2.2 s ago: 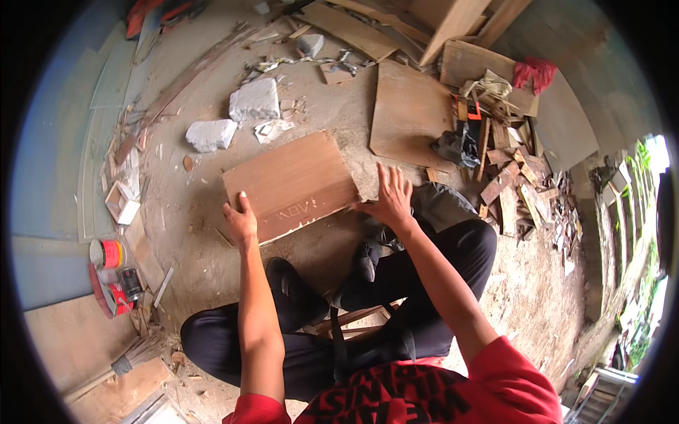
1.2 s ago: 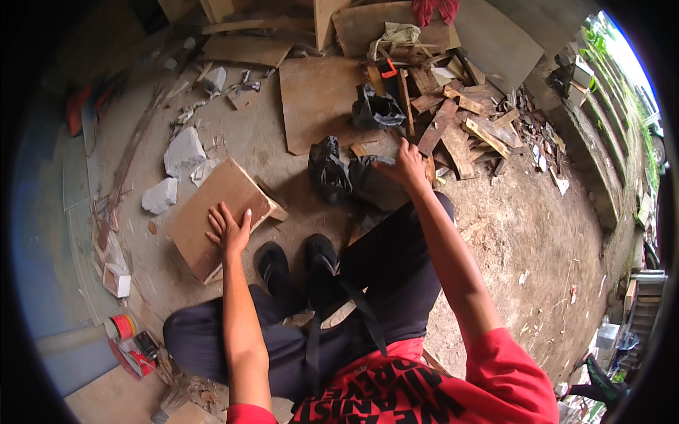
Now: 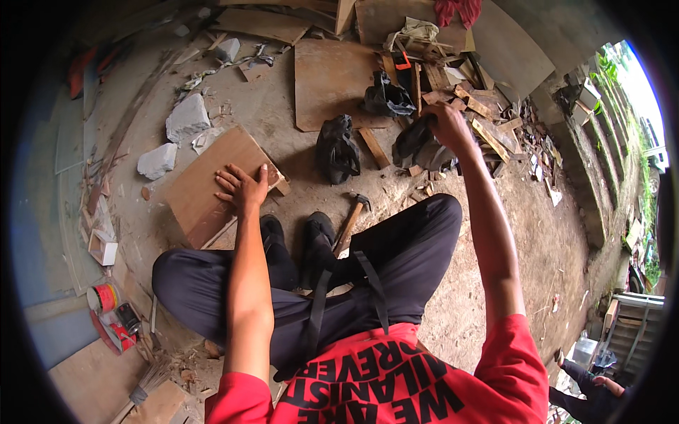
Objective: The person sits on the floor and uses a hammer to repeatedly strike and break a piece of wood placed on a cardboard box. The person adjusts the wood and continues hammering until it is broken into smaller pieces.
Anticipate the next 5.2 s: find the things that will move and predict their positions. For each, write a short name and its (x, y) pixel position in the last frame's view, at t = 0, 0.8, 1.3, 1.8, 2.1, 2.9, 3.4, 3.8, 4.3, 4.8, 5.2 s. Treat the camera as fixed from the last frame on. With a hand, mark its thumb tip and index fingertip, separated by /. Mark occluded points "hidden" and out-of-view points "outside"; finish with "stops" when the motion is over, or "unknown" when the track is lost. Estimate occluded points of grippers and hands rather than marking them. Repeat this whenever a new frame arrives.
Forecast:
large black plastic bag: (423, 144) (310, 107) stops
claw hammer with wooden handle: (351, 219) (351, 219) (349, 223) (365, 179) (374, 159) stops
hand saw with orange handle: (402, 64) (402, 64) (402, 64) (402, 64) (402, 64) (402, 64) (402, 64) (402, 64) (395, 28) (362, 33) (359, 111)
left hand: (265, 167)/(226, 165) (276, 181)/(225, 169) (274, 201)/(228, 168) (275, 201)/(227, 168) (286, 185)/(235, 159) (326, 105)/(311, 81) (330, 59)/(329, 53) (317, 65)/(321, 63) (317, 65)/(321, 64) (293, 88)/(296, 85) (286, 155)/(292, 146)
right hand: (432, 121)/(424, 113) (379, 150)/(380, 154) (341, 220)/(361, 217) (358, 175)/(371, 175) (371, 171)/(385, 175) (433, 89)/(434, 87) (398, 56)/(400, 51) (401, 65)/(403, 57) (404, 20)/(409, 13) (374, 46)/(373, 34) (364, 128)/(359, 118)

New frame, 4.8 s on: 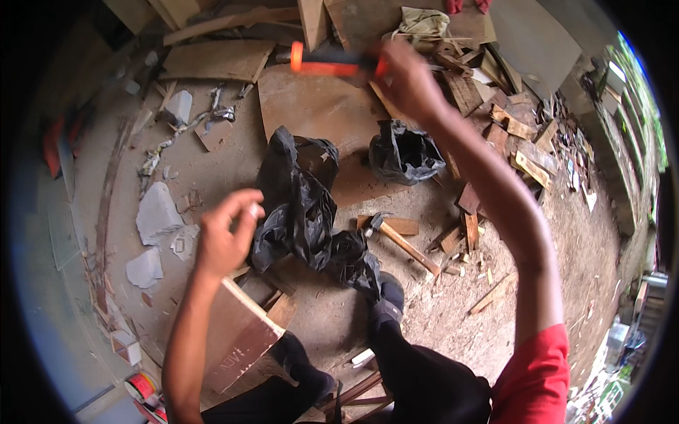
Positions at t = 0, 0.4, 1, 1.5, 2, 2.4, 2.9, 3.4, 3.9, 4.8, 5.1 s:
claw hammer with wooden handle: (401, 242) (401, 242) (401, 242) (401, 242) (401, 242) (401, 242) (395, 222) (407, 229) (363, 312) (343, 380) (322, 400)
hand saw with orange handle: (350, 64) (369, 181) (375, 184) stops
narrow yellowish-brown wooden plank: (451, 164) (451, 164) (450, 129) (452, 137) hidden outside outside outside outside outside hidden
left hand: (253, 209)/(258, 199) (278, 306)/(282, 292) (283, 313)/(284, 306) (242, 344)/(245, 335) outside/(256, 412) (284, 401)/(291, 384) (291, 364)/(299, 355) (298, 341)/(308, 339) (281, 342)/(294, 331) (246, 416)/(250, 383) outside/(180, 391)
right hand: (375, 78)/(370, 57) (378, 200)/(369, 187) (435, 164)/(446, 163) (447, 134)/(438, 142) outside (401, 262)/(411, 259) (402, 242)/(411, 231) (402, 242)/(411, 241) (361, 348)/(363, 344) outside/(342, 411) outside/(370, 418)

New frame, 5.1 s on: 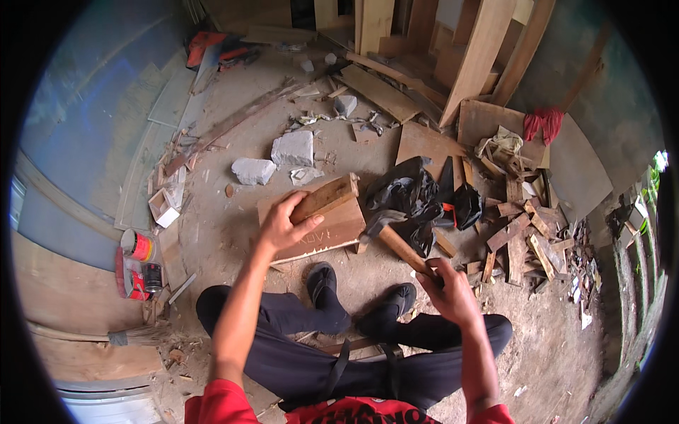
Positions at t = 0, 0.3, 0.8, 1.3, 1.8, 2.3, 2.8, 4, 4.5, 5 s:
claw hammer with wooden handle: (403, 249) (391, 291) (394, 305) (397, 305) (398, 309) (389, 309) (375, 328) (398, 286) (403, 280) (384, 268)
narrow yellowish-brown wooden plank: (313, 206) (293, 228) (300, 243) (304, 245) (313, 250) (304, 246) (299, 239) (305, 232) (316, 237) (321, 234)
left hand: (322, 219)/(312, 198) (311, 252)/(299, 221) (309, 261)/(315, 239) (304, 257)/(323, 245) (315, 260)/(333, 254) (292, 239)/(299, 231) (302, 230)/(295, 220) (299, 229)/(300, 216) (289, 231)/(278, 203) (288, 229)/(311, 237)
right hand: (423, 279)/(430, 264) (424, 301)/(418, 285) (425, 306)/(417, 292) (424, 307)/(416, 295) (421, 306)/(418, 301) (420, 322)/(417, 305) (405, 363)/(404, 364) (408, 338)/(411, 327) (401, 332)/(408, 326) (381, 318)/(388, 314)

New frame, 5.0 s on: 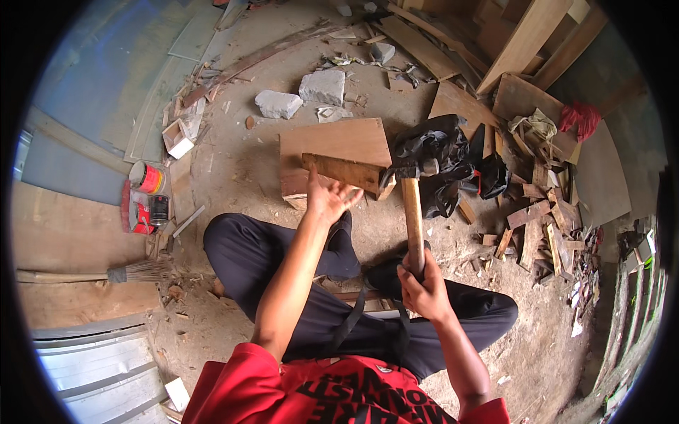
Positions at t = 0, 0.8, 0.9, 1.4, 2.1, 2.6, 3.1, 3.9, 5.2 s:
claw hammer with wooden handle: (414, 215) (404, 259) (405, 253) (408, 252) (416, 241) (430, 233) (414, 230) (415, 194) (418, 194)
narrow yellowish-brown wooden plank: (344, 173) (331, 166) (329, 162) (332, 173) (329, 185) (331, 173) (336, 180) (354, 182) (355, 179)
left hand: (311, 163)/(332, 176) (321, 134)/(337, 126) (302, 124)/(328, 121) (312, 123)/(320, 140) (317, 144)/(317, 155) (314, 169)/(318, 180) (360, 187)/(358, 166) (383, 186)/(379, 166) (385, 180)/(381, 162)
right hand: (400, 270)/(408, 266) (405, 293)/(411, 300) (402, 291)/(405, 298) (407, 292)/(404, 293) (400, 273)/(391, 275) (423, 258)/(419, 262) (404, 261)/(412, 257) (415, 222)/(424, 206) (417, 219)/(422, 221)

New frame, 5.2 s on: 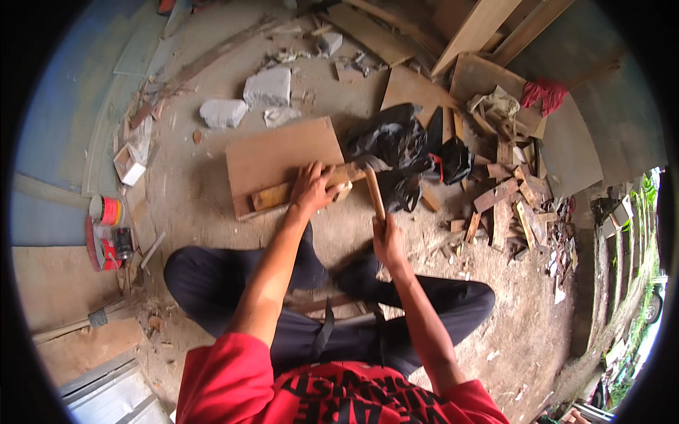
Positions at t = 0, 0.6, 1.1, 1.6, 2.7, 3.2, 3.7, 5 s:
claw hammer with wooden handle: (376, 194) (365, 234) (384, 265) (403, 247) (402, 229) (412, 240) (401, 240) (376, 168)
narrow yellowish-brown wooden plank: (308, 185) (325, 178) (327, 205) (327, 166) (333, 177) (293, 166) (308, 171) (305, 178)
left hand: (339, 183)/(332, 163) (320, 183)/(323, 182) (319, 213)/(325, 199) (328, 176)/(307, 158) (328, 174)/(352, 195) (286, 160)/(304, 163) (319, 170)/(323, 181) (331, 179)/(321, 160)
right hand: (378, 221)/(382, 221) (387, 261)/(380, 273) (423, 287)/(398, 288) (429, 285)/(411, 278) (394, 251)/(407, 250) (394, 253)/(394, 261) (387, 256)/(389, 263) (383, 181)/(387, 191)

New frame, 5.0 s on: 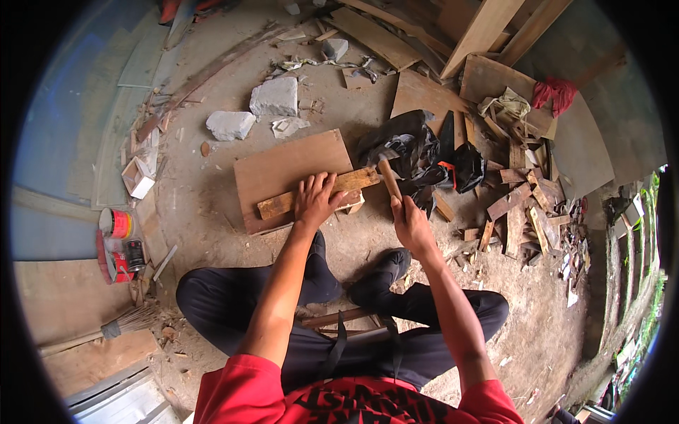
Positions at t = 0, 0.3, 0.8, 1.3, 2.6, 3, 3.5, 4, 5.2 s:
claw hammer with wooden handle: (390, 183) (390, 193) (396, 215) (392, 268) (437, 249) (426, 249) (412, 246) (448, 230) (514, 212)
narrow yellowish-brown wooden plank: (318, 193) (319, 193) (334, 172) (356, 215) (336, 194) (310, 197) (313, 195) (356, 177) (364, 186)
left hand: (345, 194)/(334, 174) (345, 192)/(334, 172) (338, 180)/(327, 175) (353, 218)/(337, 216) (330, 184)/(337, 185) (305, 185)/(308, 195) (358, 196)/(351, 173) (378, 192)/(363, 177) (382, 191)/(371, 179)
right hand: (398, 198)/(402, 206) (389, 211)/(396, 215) (397, 235)/(391, 240) (406, 281)/(389, 288) (425, 264)/(422, 273) (416, 261)/(410, 272) (411, 263)/(402, 272) (435, 260)/(418, 256) (492, 273)/(479, 267)

